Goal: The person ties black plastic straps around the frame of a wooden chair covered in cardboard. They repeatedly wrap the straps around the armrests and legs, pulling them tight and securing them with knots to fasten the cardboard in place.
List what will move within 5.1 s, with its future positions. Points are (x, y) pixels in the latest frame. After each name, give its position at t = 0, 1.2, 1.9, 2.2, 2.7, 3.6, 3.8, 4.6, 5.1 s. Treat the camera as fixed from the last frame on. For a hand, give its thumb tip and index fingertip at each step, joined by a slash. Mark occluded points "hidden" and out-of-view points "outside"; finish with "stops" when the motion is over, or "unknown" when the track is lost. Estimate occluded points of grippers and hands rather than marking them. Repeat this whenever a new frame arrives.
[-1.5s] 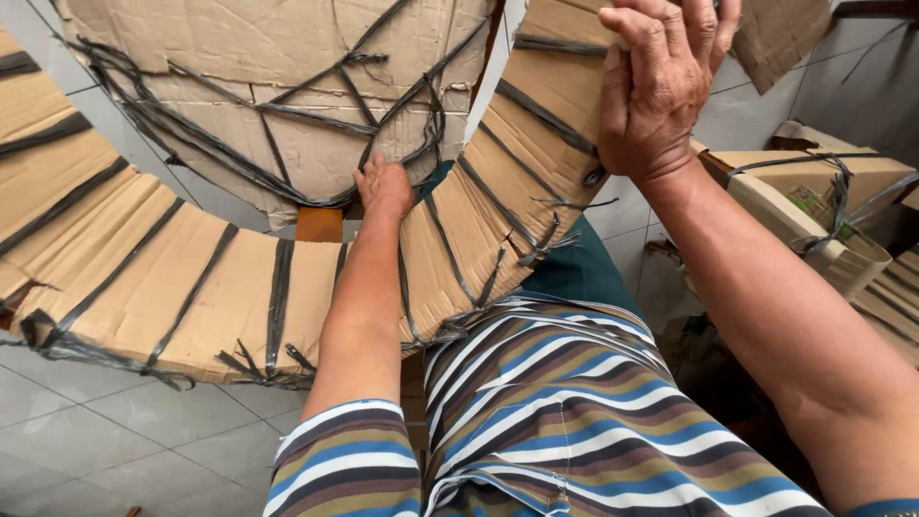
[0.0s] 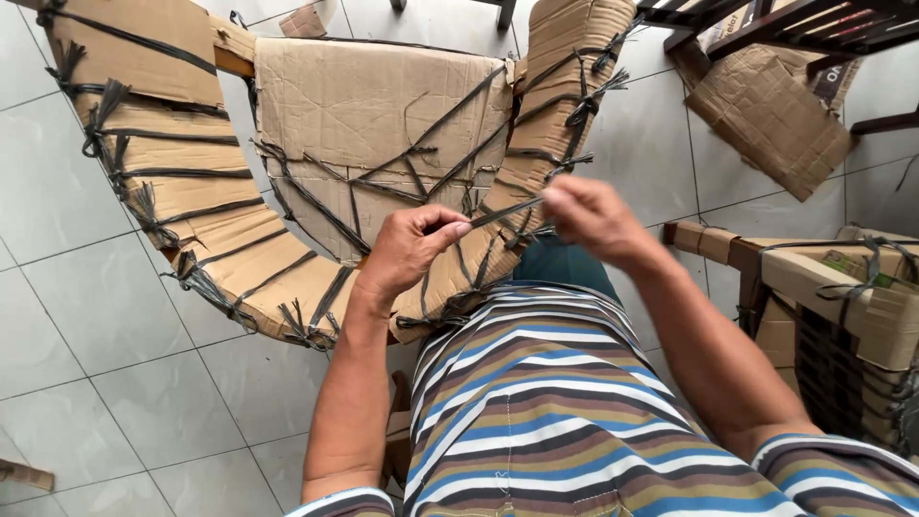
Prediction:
black plastic strap: (505, 211) (524, 208) (508, 217) (502, 222) (466, 246) (548, 297) (570, 304) (546, 277) (453, 226)
left hand: (466, 226)/(471, 222) (323, 241)/(323, 268) (295, 261)/(305, 283) (263, 264)/(276, 299) (327, 264)/(328, 289) (517, 275)/(505, 290) (520, 276)/(516, 286) (473, 253)/(475, 254) (451, 237)/(454, 244)
right hand: (547, 190)/(542, 215) (768, 167)/(751, 176) (746, 161)/(728, 176) (732, 165)/(714, 183) (693, 205)/(708, 195) (588, 309)/(579, 313) (610, 326)/(603, 328) (552, 300)/(548, 298) (499, 269)/(500, 264)

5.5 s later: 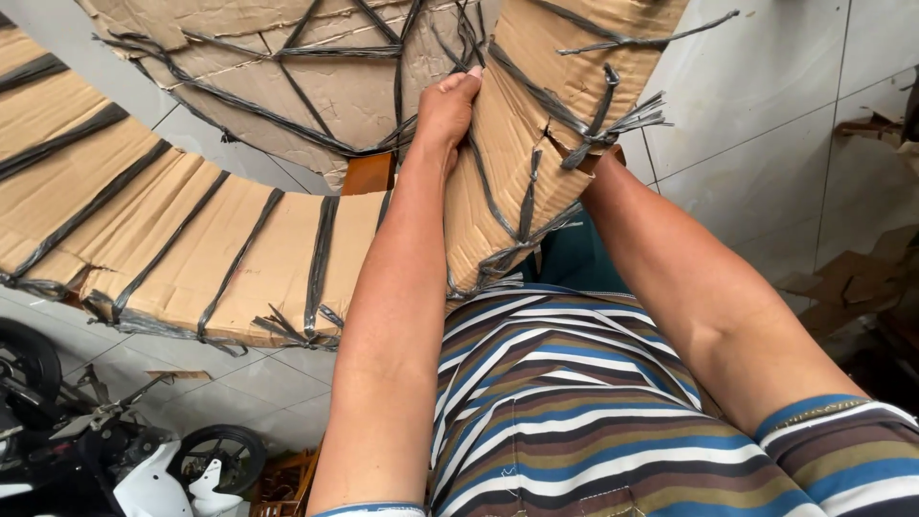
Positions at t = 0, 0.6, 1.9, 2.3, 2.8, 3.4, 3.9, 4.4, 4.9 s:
black plastic strap: (468, 52) (607, 152) (606, 202) (576, 226) (573, 192) (619, 242) (647, 219) (579, 181) (567, 189)
left hand: (481, 69)/(491, 87) (398, 110)/(417, 119) (589, 226)/(579, 238) (573, 210)/(572, 209) (602, 204)/(601, 236) (602, 209)/(608, 211) (586, 195)/(578, 197) (588, 186)/(579, 199) (574, 140)/(567, 175)
right hand: (537, 149)/(536, 123) (632, 162)/(621, 178) (657, 210)/(646, 193) (604, 267)/(600, 257) (675, 216)/(672, 165) (659, 279)/(665, 290) (780, 243)/(771, 230) (577, 214)/(588, 170) (575, 243)/(572, 225)

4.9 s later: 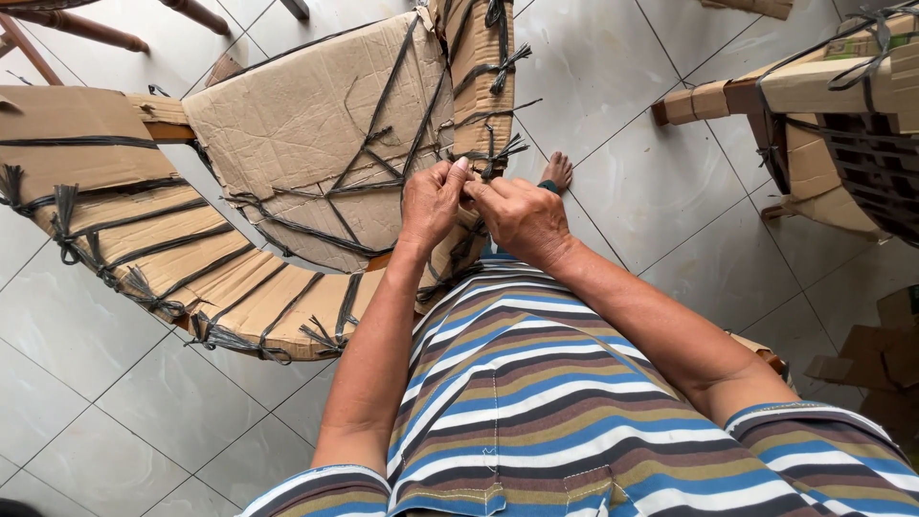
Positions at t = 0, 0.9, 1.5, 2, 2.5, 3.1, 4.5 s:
black plastic strap: (468, 178) (474, 200) (486, 200) (495, 185) (474, 170) (466, 171) (476, 190)
left hand: (467, 157)/(476, 184) (478, 209)/(475, 207) (450, 201)/(452, 215) (495, 203)/(494, 191) (486, 189)/(485, 190) (469, 183)/(458, 163) (484, 200)/(477, 194)
right hand: (474, 197)/(470, 188) (479, 196)/(473, 196) (537, 198)/(541, 201) (496, 180)/(503, 188) (488, 183)/(482, 181) (481, 188)/(484, 182) (484, 190)/(484, 195)

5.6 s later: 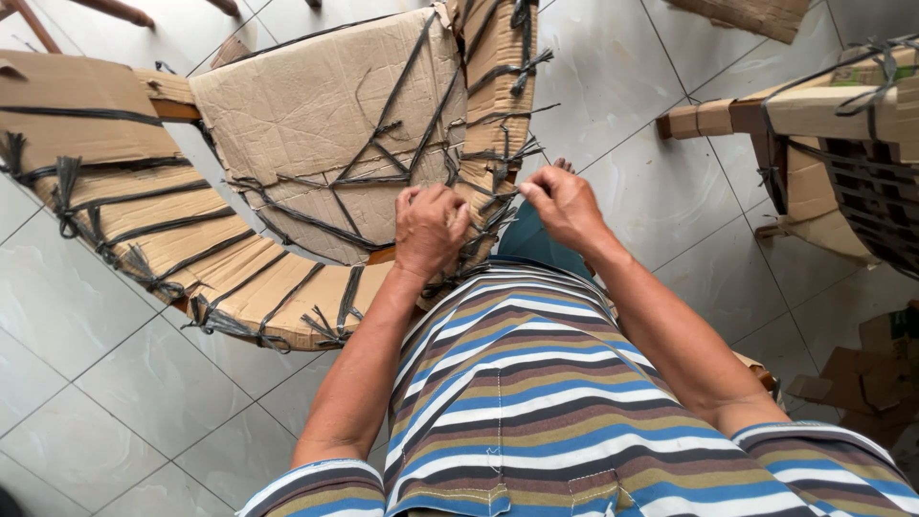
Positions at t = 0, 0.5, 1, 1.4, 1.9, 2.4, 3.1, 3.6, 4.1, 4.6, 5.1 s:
black plastic strap: (491, 197) (475, 187) (475, 187) (475, 187) (475, 187) hidden hidden hidden hidden hidden hidden
black plastic strap: (330, 230) (330, 230) (327, 229) (343, 236) (347, 200) (379, 122) (398, 164) (422, 149) (585, 87) (717, 103) (712, 65)
left hand: (463, 207)/(459, 207) (373, 224)/(377, 230) (356, 241)/(354, 249) (360, 236)/(351, 250) (352, 202)/(350, 198) (393, 164)/(402, 171) (392, 148)/(416, 154) (249, 147)/(275, 140) (362, 134)/(386, 130) (653, 107)/(655, 118) (543, 77)/(557, 89)
right hand: (523, 187)/(523, 188) (457, 119)/(455, 107) (451, 118)/(451, 113) (450, 113)/(450, 112) (460, 115)/(459, 118) (415, 113)/(429, 93) (414, 213)/(428, 221) (596, 154)/(593, 182) (727, 105)/(721, 93) (716, 108)/(694, 122) (700, 86)/(688, 92)

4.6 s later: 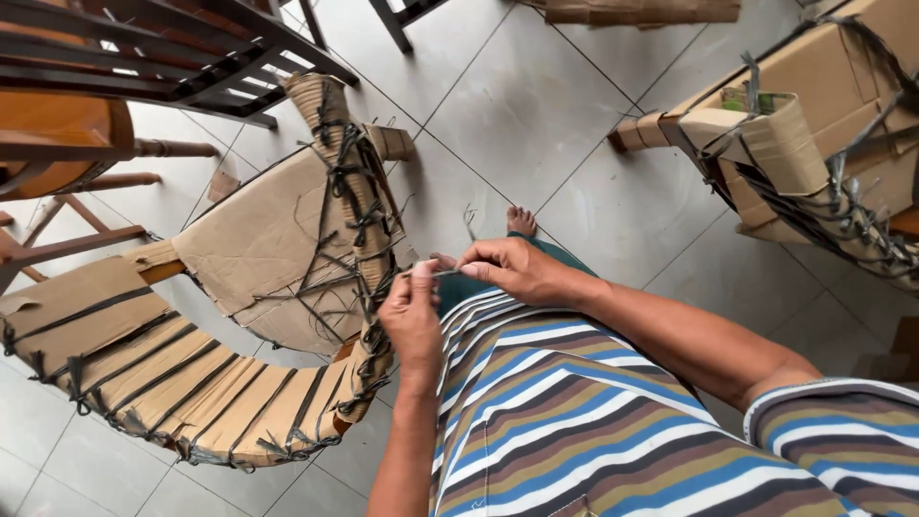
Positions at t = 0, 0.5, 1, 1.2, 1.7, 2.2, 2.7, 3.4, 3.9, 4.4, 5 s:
black plastic strap: (448, 270) (465, 221) (417, 184) (418, 186) (378, 220) (354, 197) (342, 222) (329, 197) (359, 186) (353, 187) (371, 178)
left hand: (423, 264)/(437, 265) (337, 255)/(358, 255) (318, 255)/(330, 249) (339, 246)/(349, 240) (371, 202)/(395, 213) (318, 194)/(328, 191) (300, 210)/(314, 212) (318, 193)/(334, 190) (349, 196)/(353, 190) (369, 204)/(343, 189) (365, 198)/(358, 179)
right hand: (462, 264)/(454, 274) (481, 219)/(475, 224) (450, 176)/(452, 179) (442, 180)/(444, 181) (458, 197)/(459, 202) (444, 195)/(450, 201) (376, 182)/(377, 180) (353, 208)/(320, 211) (373, 183)/(360, 178) (345, 155)/(354, 176) (380, 163)/(389, 185)

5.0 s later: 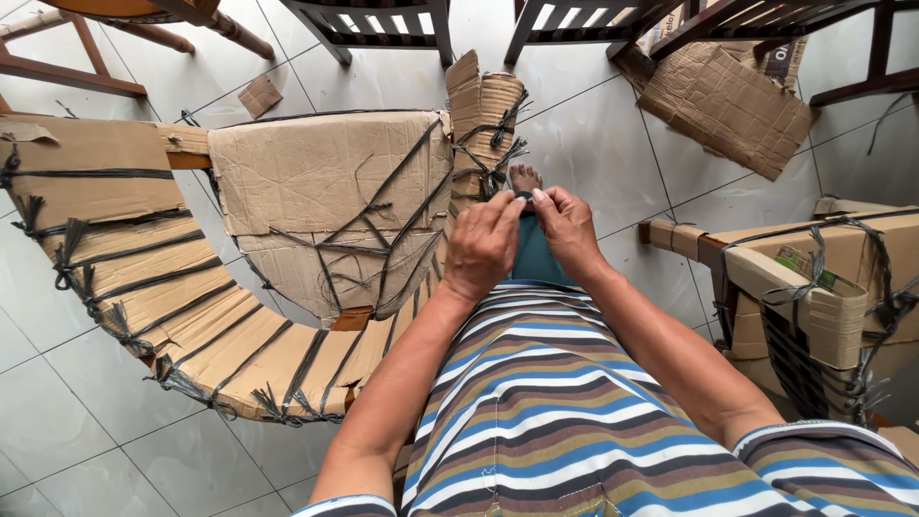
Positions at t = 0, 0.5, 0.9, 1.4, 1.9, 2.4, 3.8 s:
black plastic strap: (526, 201) (531, 202) (512, 190) (522, 202) (514, 201) (525, 201) (498, 195)
left hand: (514, 217)/(521, 199) (518, 203)/(518, 202) (514, 203)/(510, 213) (508, 192)/(503, 208) (503, 194)/(497, 208) (500, 196)/(498, 200) (494, 190)/(490, 208)
right hand: (536, 190)/(530, 211) (550, 209)/(542, 187) (525, 179)/(523, 155) (539, 190)/(543, 202) (530, 197)/(536, 207) (558, 192)/(562, 204) (501, 212)/(498, 193)

